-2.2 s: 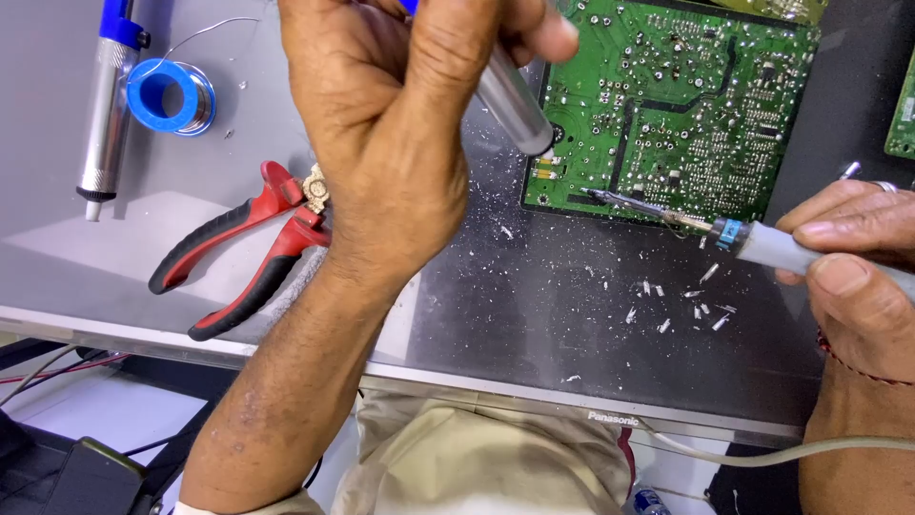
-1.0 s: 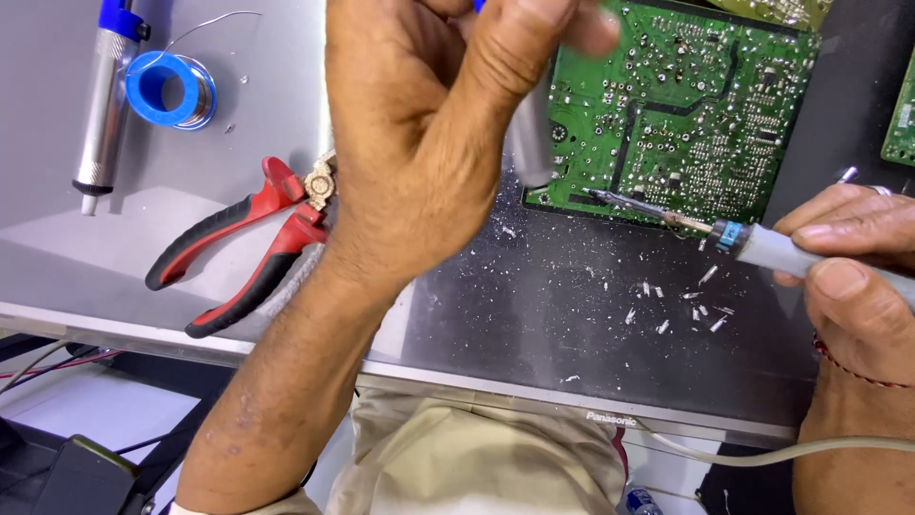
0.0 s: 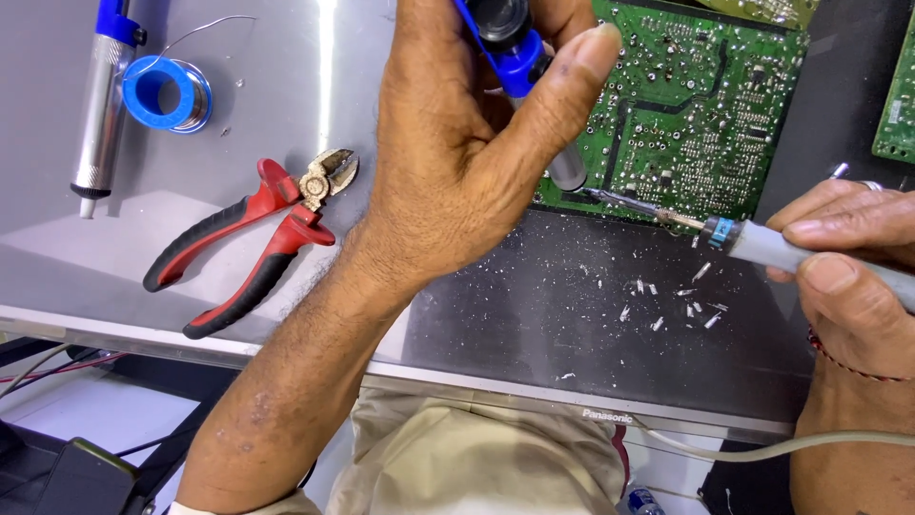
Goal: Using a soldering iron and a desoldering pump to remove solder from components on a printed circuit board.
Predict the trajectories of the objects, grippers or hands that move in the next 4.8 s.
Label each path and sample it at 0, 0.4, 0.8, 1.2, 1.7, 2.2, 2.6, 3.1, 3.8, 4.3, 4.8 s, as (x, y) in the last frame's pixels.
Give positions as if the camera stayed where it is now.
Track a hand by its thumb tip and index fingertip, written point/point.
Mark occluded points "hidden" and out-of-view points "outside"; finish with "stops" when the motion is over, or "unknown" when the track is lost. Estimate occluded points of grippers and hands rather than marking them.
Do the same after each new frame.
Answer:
blue and silver desoldering pump: (526, 89) (518, 84) (467, 55) (488, 68) (446, 59) (370, 91) (378, 83) (466, 52) (512, 89) (519, 97) (503, 88)
grey soldering iron: (749, 240) (791, 233) (755, 247) stops
left hand: (593, 38)/(554, 2) (574, 42)/(540, 6) outside (556, 14)/outside outside outside/(393, 37) (331, 1)/(387, 35) outside (585, 45)/outside (587, 50)/(554, 4) (568, 32)/outside
right hand: (817, 260)/(803, 231) (864, 256)/(840, 231) (824, 266)/(808, 239) (812, 265)/(803, 232) (810, 264)/(802, 231) (811, 263)/(805, 229) (809, 264)/(803, 230) (809, 263)/(802, 234) (818, 267)/(797, 238) stops

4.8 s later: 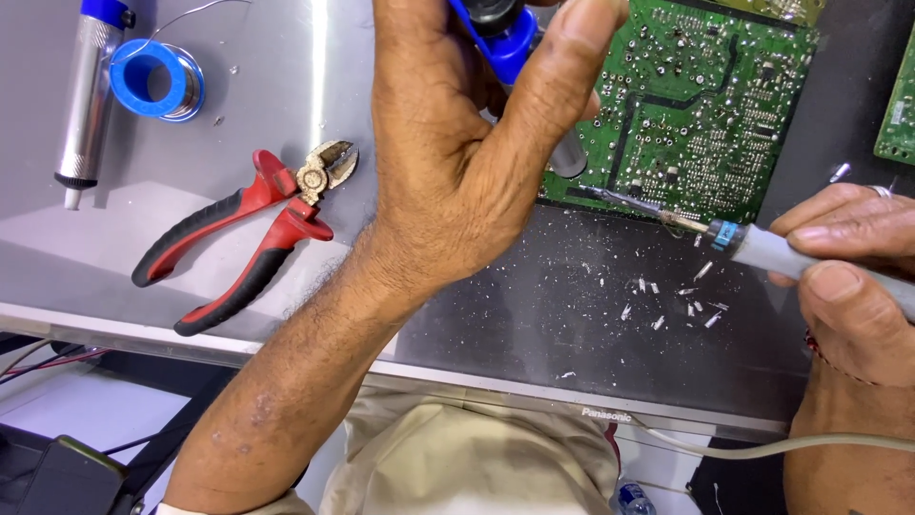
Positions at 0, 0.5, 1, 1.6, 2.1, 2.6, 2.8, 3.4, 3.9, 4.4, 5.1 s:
blue and silver desoldering pump: (518, 79) (526, 84) (525, 87) (537, 94) (513, 73) (492, 52) (535, 78) (538, 79) (541, 81) (498, 73) (476, 1)
grey soldering iron: (756, 246) (756, 241) (759, 243) (756, 245) (778, 240) (786, 250) (778, 254) (775, 253) (778, 251) (776, 251) (784, 238)
left hand: (589, 20)/outside (601, 24)/outside (606, 32)/outside (612, 40)/(577, 1) (577, 30)/outside outside (599, 38)/outside (597, 37)/outside (602, 35)/outside outside outside
right hand: (821, 272)/(806, 238) (822, 265)/(804, 235) (826, 266)/(806, 239) (816, 265)/(798, 239) (844, 262)/(824, 237) (850, 273)/(835, 247) (838, 280)/(822, 250) (834, 278)/(822, 245) (836, 276)/(825, 247) (832, 274)/(822, 244) (836, 260)/(830, 228)

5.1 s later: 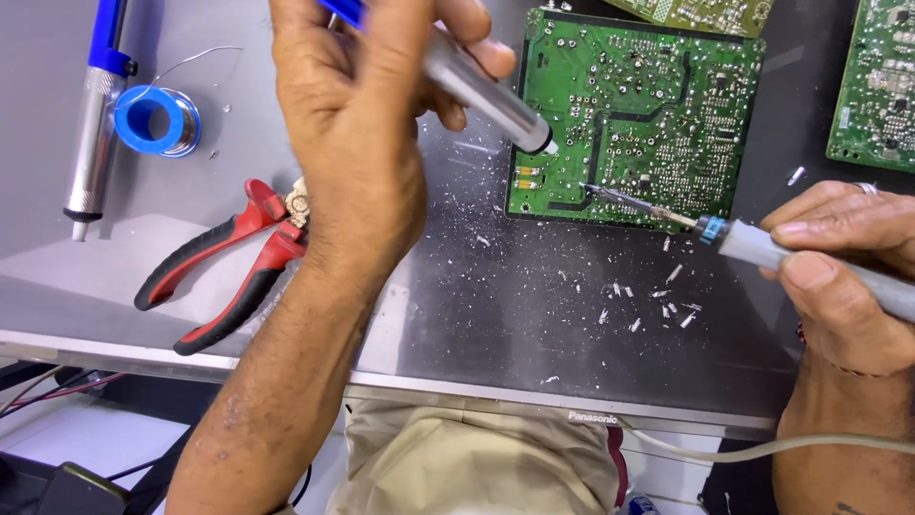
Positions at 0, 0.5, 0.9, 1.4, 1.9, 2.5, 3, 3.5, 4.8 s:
blue and silver desoldering pump: (422, 50) (492, 52) (463, 66) (452, 52) (388, 84) (434, 46) (481, 66) (510, 94) (514, 104)
grey soldering iron: (743, 240) (767, 239) (746, 242) stops
left hand: outside outside/(553, 30) (511, 19)/outside (498, 5)/outside outside/(424, 71) outside (513, 16)/outside (573, 62)/(514, 32) (572, 75)/(523, 32)
right hand: (791, 259)/(784, 228) (828, 259)/(826, 236) (796, 254)/(796, 239) (797, 260)/(795, 242) (801, 263)/(796, 244) (785, 258)/(789, 241) (794, 261)/(790, 239) stops

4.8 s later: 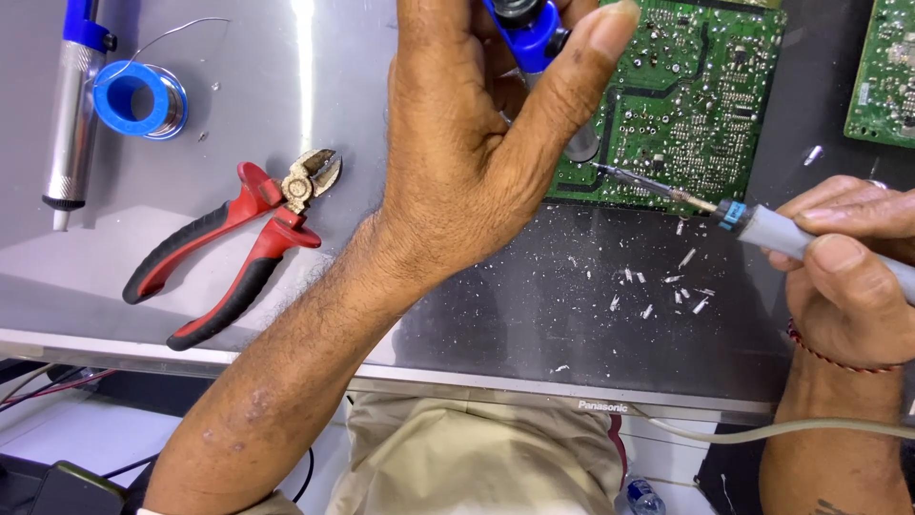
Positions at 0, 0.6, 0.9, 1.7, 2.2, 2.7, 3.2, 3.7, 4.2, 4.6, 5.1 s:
blue and silver desoldering pump: (540, 66) (559, 77) (523, 44) (502, 41) (527, 63) (509, 54) (495, 38) (477, 25) (364, 67) (383, 32) (512, 19)
left hand: (609, 30)/outside (634, 37)/(575, 10) (575, 11)/outside outside (596, 22)/outside outside outside outside outside/(377, 34) outside/(371, 16) outside
right hand: (822, 244)/(812, 222) (823, 245)/(814, 219) (842, 251)/(825, 224) (825, 246)/(816, 221) (824, 247)/(814, 224) (814, 250)/(806, 220) (813, 245)/(806, 220) (811, 245)/(804, 223) (810, 246)/(807, 222) (807, 245)/(802, 220) (815, 247)/(807, 226)

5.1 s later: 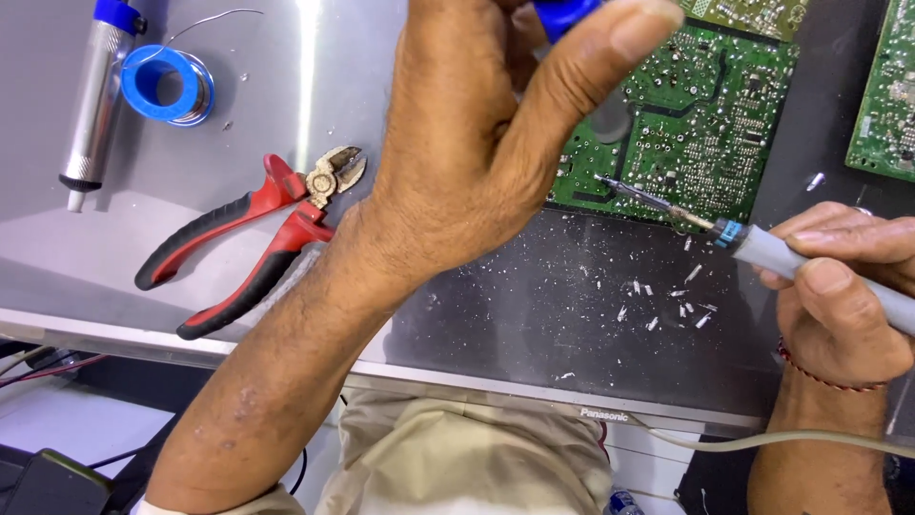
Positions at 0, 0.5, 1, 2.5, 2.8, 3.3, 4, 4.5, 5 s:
blue and silver desoldering pump: (576, 36) (588, 63) (596, 75) (558, 40) (476, 28) (431, 62) (543, 37) (572, 58) (584, 67)
left hand: (641, 19)/outside (664, 53)/outside (673, 65)/outside (627, 7)/outside outside/(494, 33) outside/(469, 57) (605, 1)/outside (642, 35)/outside (650, 46)/(615, 12)

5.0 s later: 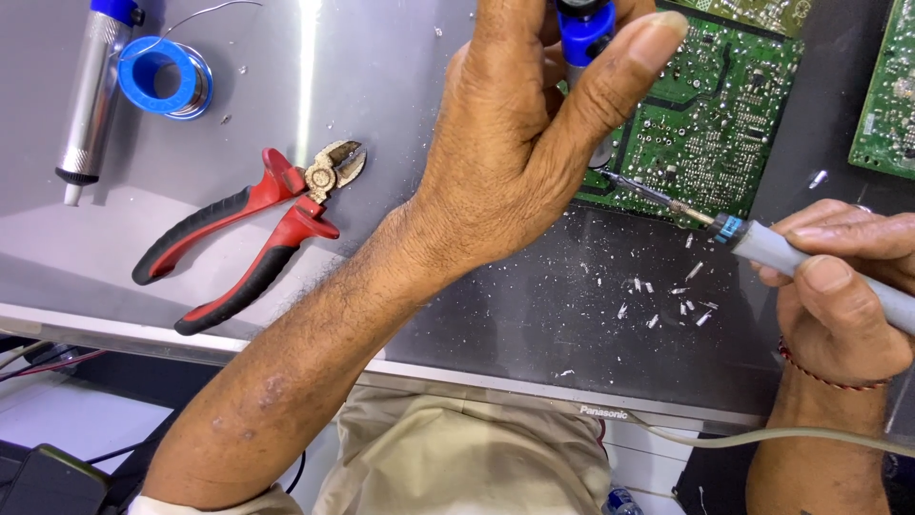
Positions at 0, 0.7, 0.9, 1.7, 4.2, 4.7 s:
blue and silver desoldering pump: (586, 60) (568, 42) (515, 16) (531, 19) (541, 13) (576, 35)
left hand: (654, 38)/(618, 4) (623, 24)/outside outside/(538, 2) outside outside (634, 22)/outside
right hand: (816, 267)/(809, 243) (818, 267)/(808, 241) (834, 270)/(822, 241) (809, 270)/(812, 246) stops

